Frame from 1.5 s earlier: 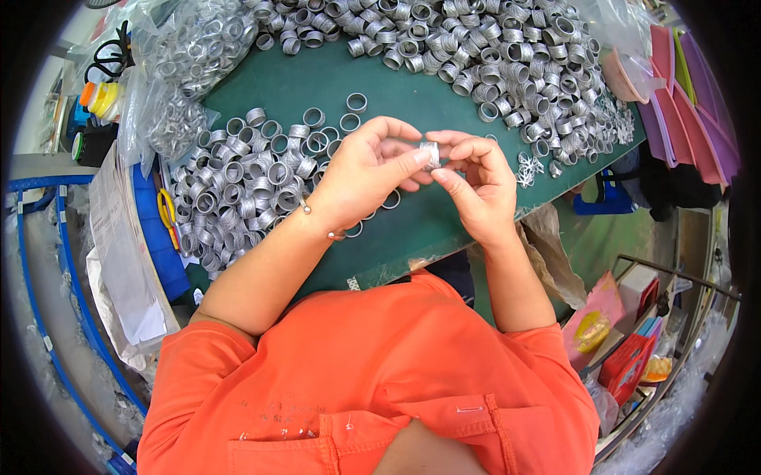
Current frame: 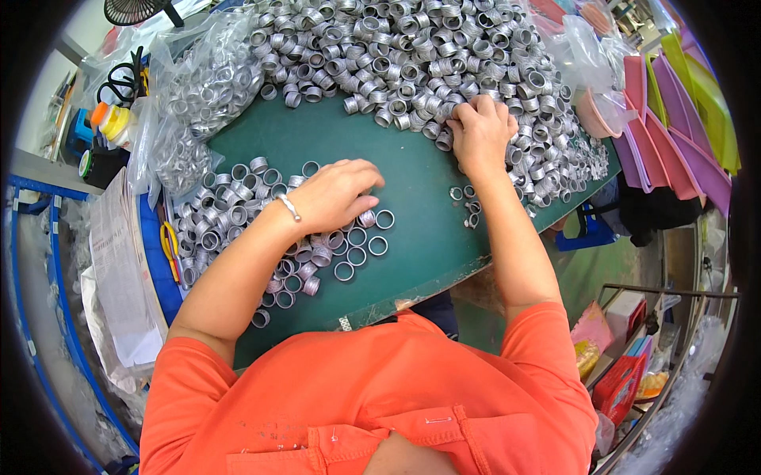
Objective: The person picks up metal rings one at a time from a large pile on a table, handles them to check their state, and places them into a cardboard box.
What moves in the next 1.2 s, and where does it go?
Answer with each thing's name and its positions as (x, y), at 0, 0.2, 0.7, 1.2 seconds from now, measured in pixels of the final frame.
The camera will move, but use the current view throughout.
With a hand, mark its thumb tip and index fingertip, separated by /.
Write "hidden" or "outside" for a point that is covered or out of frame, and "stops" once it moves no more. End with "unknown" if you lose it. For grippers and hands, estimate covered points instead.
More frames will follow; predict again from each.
silver threaded metal ring: hidden (440, 138) (449, 193) hidden
left hand: (371, 201)/(378, 182) (384, 179)/(397, 145) (386, 173)/(400, 139) (387, 203)/(395, 171)
right hand: (458, 124)/(460, 116) (445, 151)/(451, 144) (457, 203)/(456, 184) (536, 263)/(541, 257)

